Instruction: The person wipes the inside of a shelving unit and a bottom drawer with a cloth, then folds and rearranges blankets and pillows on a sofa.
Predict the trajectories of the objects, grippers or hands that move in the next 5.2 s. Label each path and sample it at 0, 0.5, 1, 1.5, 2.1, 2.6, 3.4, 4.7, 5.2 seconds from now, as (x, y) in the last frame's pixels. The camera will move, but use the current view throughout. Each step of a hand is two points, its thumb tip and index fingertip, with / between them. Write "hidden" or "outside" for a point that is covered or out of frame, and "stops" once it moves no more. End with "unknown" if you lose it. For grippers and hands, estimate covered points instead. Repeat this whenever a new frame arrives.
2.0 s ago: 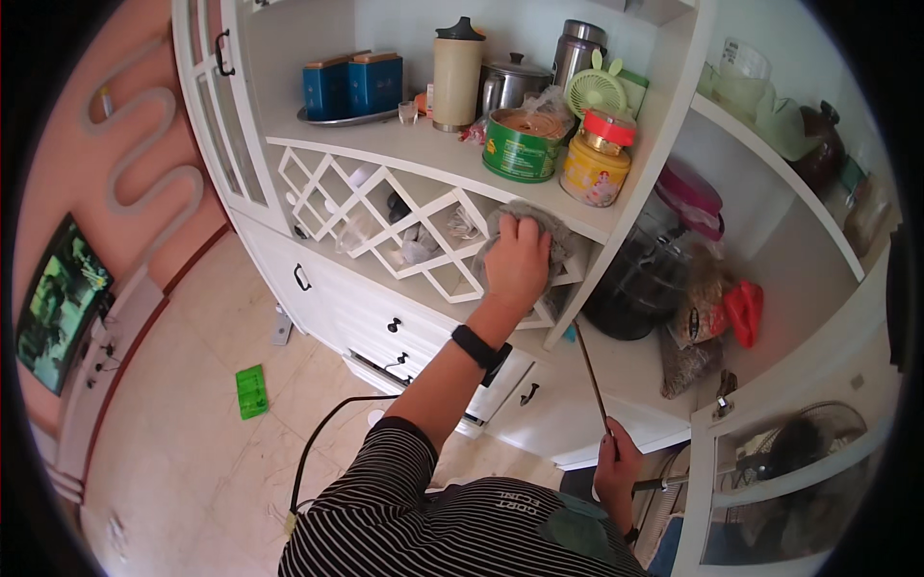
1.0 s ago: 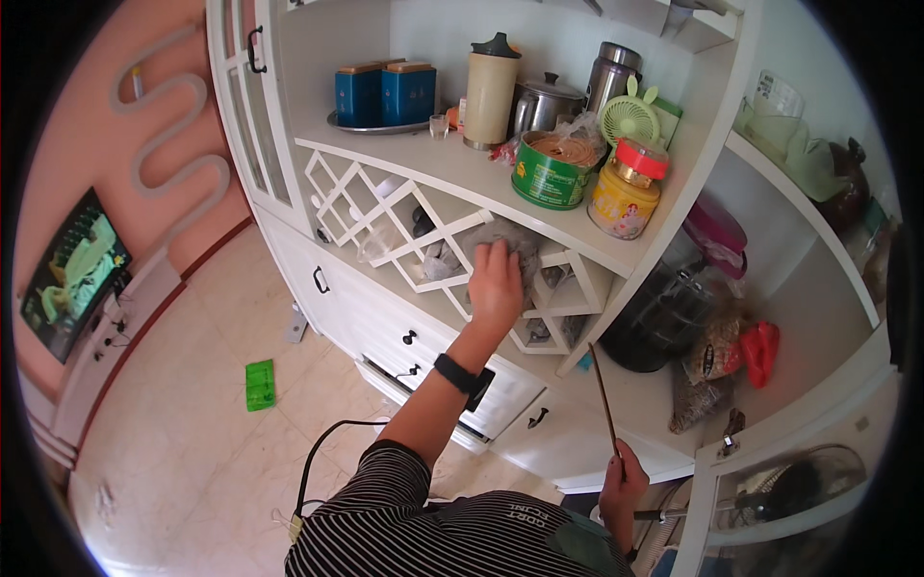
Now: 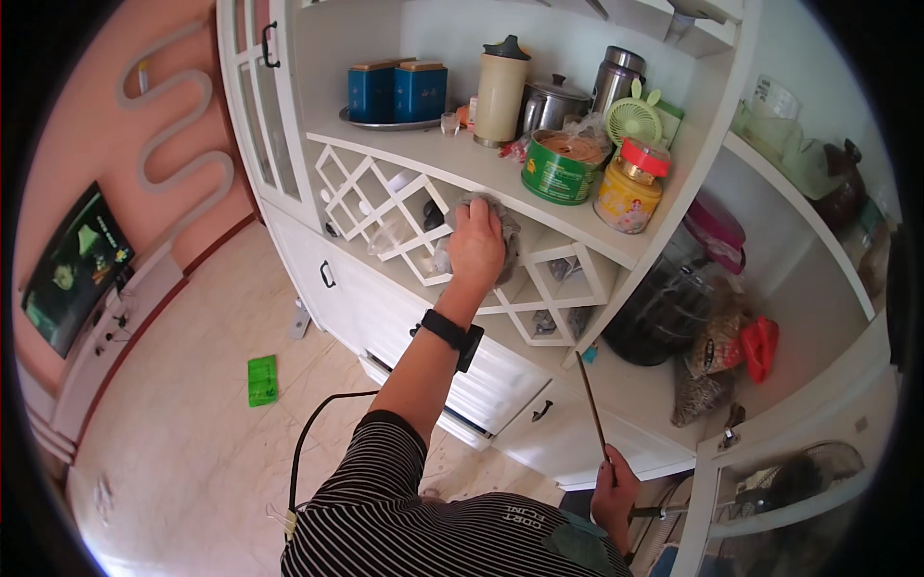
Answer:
gray cleaning cloth: (481, 234) (433, 246) (470, 229) (499, 391) (486, 388) (469, 294) (469, 234) (494, 284) (492, 220)
thin brown wooden stick: (595, 414) (572, 403) (565, 411) (570, 385) (444, 387) (406, 364) (435, 347) (435, 287) (433, 287)
left hand: (492, 214)/(481, 212) (424, 207)/(424, 202) (477, 223)/(470, 215) (500, 367)/(500, 353) (460, 368)/(473, 368) (424, 354)/(437, 354) (452, 339)/(464, 340) (452, 278)/(463, 270) (450, 280)/(460, 273)
right hand: (607, 465)/(609, 451) (588, 455)/(590, 438) (581, 459)/(584, 443) (581, 445)/(583, 423) (490, 403)/(503, 370) (477, 315)/(465, 285) (488, 254)/(486, 242) (496, 298)/(497, 287) (502, 233)/(503, 224)

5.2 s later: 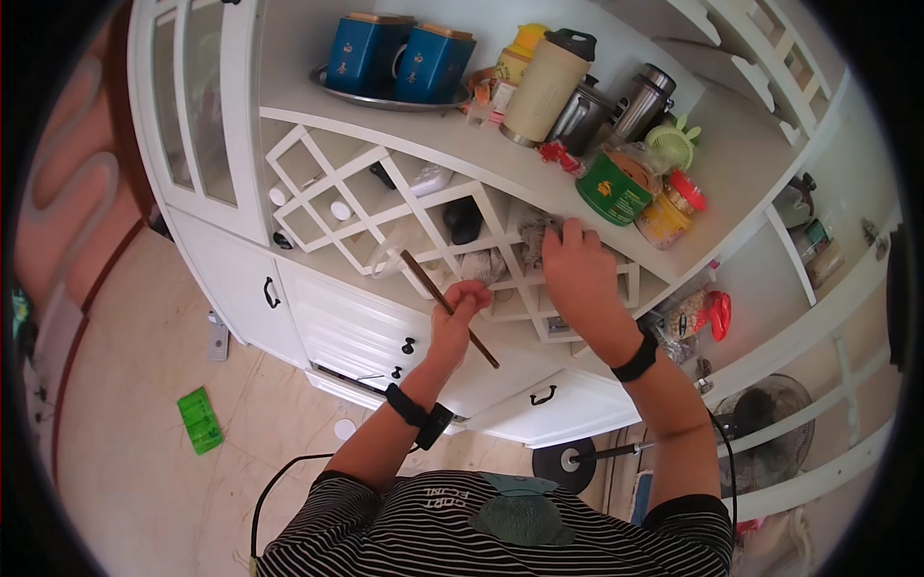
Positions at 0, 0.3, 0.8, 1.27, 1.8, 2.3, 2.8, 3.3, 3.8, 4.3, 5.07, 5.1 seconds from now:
gray cleaning cloth: (546, 241) (500, 252) (490, 222) (511, 246) (505, 244) (467, 216) (417, 263) (474, 246) (659, 330) (422, 240) (391, 227) (391, 212)
thin brown wooden stick: (450, 309) (450, 310) (440, 320) (446, 320) (432, 322) (408, 327) (351, 330) (394, 322) (393, 323) (372, 336) (346, 329) (351, 328)
left hand: (471, 299)/(480, 289) (471, 300)/(482, 289) (464, 308)/(472, 295) (469, 310)/(478, 297) (454, 312)/(463, 298) (426, 312)/(438, 299) (370, 311)/(379, 300) (413, 309)/(423, 294) (408, 309)/(417, 297) (386, 321)/(395, 308) (361, 315)/(369, 302) (364, 314)/(373, 301)
right hand: (559, 257)/(561, 248) (495, 252)/(506, 241) (493, 253)/(494, 203) (512, 274)/(511, 265) (512, 259)/(508, 248) (471, 230)/(473, 197) (418, 290)/(419, 270) (481, 274)/(483, 266) (676, 325)/(701, 301) (431, 262)/(431, 240) (400, 246)/(404, 215) (399, 236)/(402, 203)

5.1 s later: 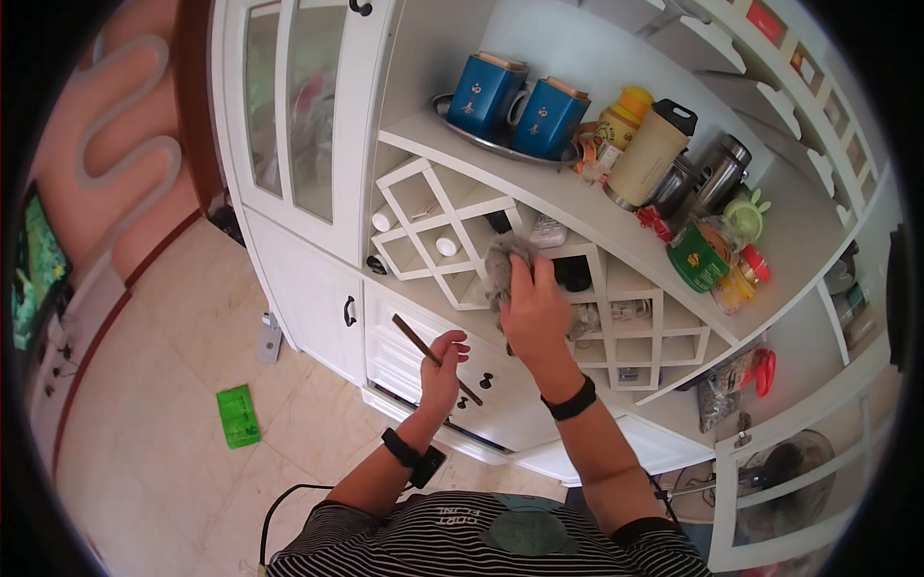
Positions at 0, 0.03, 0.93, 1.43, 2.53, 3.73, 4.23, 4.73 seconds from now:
gray cleaning cloth: (505, 271) (507, 256) (540, 299) (505, 266) (456, 219) (389, 201) (384, 217) (365, 253)
thin brown wooden stick: (437, 359) (442, 358) (424, 351) (420, 355) (382, 359) (362, 385) (339, 388) (340, 386)
left hand: (454, 347)/(463, 336) (458, 346)/(466, 335) (443, 340)/(454, 330) (438, 343)/(448, 333) (397, 345)/(406, 335) (373, 369)/(380, 358) (351, 374)/(358, 362) unknown
right hand: (512, 290)/(521, 262) (511, 281)/(520, 250) (540, 313)/(551, 289) (508, 294)/(516, 254) (468, 224)/(469, 221) (391, 209)/(401, 169) (383, 178)/(401, 163) (373, 257)/(362, 210)

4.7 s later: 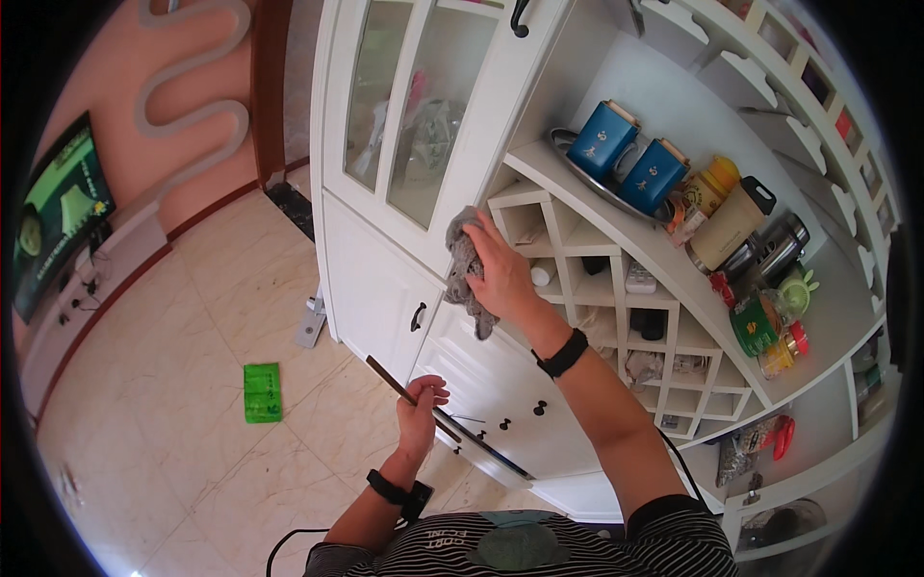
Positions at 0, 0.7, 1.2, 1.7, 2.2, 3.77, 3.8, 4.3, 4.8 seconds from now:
gray cleaning cloth: (465, 267) (469, 239) (486, 233) (465, 220) (495, 281) hidden hidden (478, 252) (474, 256)
thin brown wooden stick: (405, 391) (408, 389) (403, 392) (390, 400) (396, 397) (403, 401) (407, 400) (448, 401) (426, 399)
right hand: (471, 272)/(470, 225) (485, 240)/(486, 229) (498, 244)/(501, 228) (461, 227)/(482, 202) (499, 290)/(502, 279) (524, 281)/(523, 275) (533, 283)/(532, 277) (487, 269)/(488, 260) (488, 275)/(486, 265)

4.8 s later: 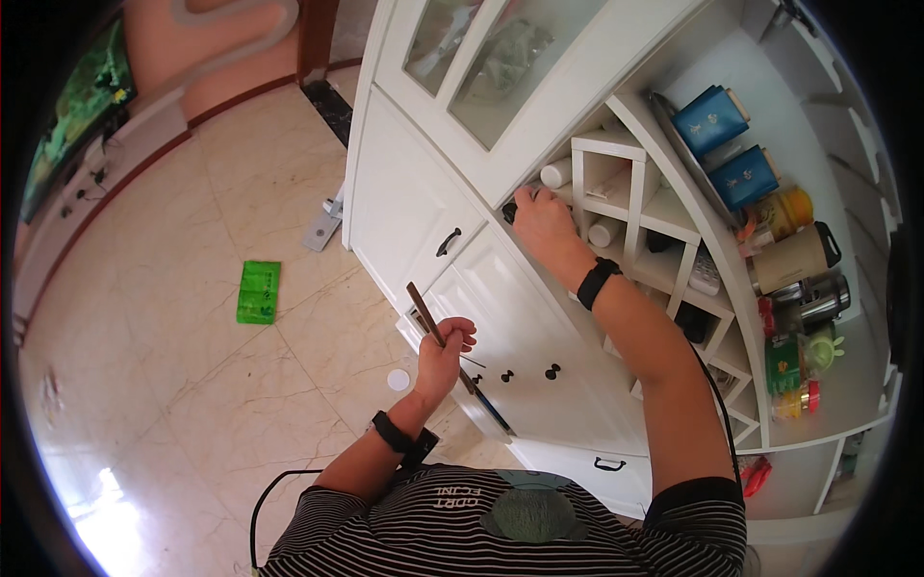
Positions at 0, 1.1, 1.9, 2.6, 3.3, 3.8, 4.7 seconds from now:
gray cleaning cloth: (528, 195) (528, 252) (539, 270) (565, 203) (564, 328) (559, 302) (538, 290)
thin brown wooden stick: (440, 339) (467, 344) (459, 355) (479, 363) (477, 390) (465, 381) (458, 375)
left hand: (458, 333)/(471, 328) (481, 344)/(493, 338) (474, 353)/(486, 348) (494, 363)/(507, 360) (493, 388)/(505, 384) (481, 381)/(493, 377) (479, 375)/(489, 373)
right hand: (538, 219)/(539, 208) (541, 260)/(543, 257) (542, 287)/(545, 280) (565, 230)/(568, 227) (566, 337)/(572, 331) (561, 320)/(566, 312) (535, 312)/(542, 311)

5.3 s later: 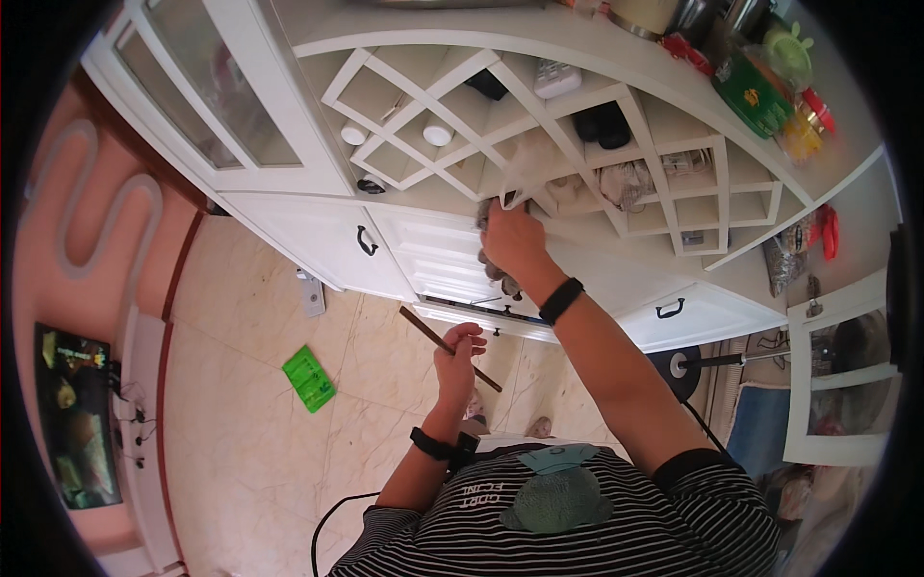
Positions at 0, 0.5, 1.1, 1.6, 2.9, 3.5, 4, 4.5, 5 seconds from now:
gray cleaning cloth: (495, 238) (439, 243) (507, 225) (574, 226) (640, 251) (628, 246) (681, 276) (690, 292) (722, 253)
thin brown wooden stick: (450, 349) (440, 343) (446, 341) (493, 343) (541, 340) (552, 343) (536, 354) (571, 344) (575, 351)
left hand: (469, 338)/(478, 329) (458, 333)/(467, 325) (465, 329)/(473, 322) (514, 333)/(523, 328) (558, 332)/(568, 328) (572, 335)/(580, 330) (555, 344)/(564, 339) (588, 339)/(599, 336) (592, 344)/(601, 340)
right hand: (489, 233)/(505, 216) (451, 267)/(442, 232) (517, 255)/(519, 230) (573, 253)/(575, 252) (635, 273)/(644, 265) (624, 277)/(628, 259) (676, 292)/(686, 273) (682, 304)/(700, 283) (715, 262)/(732, 250)

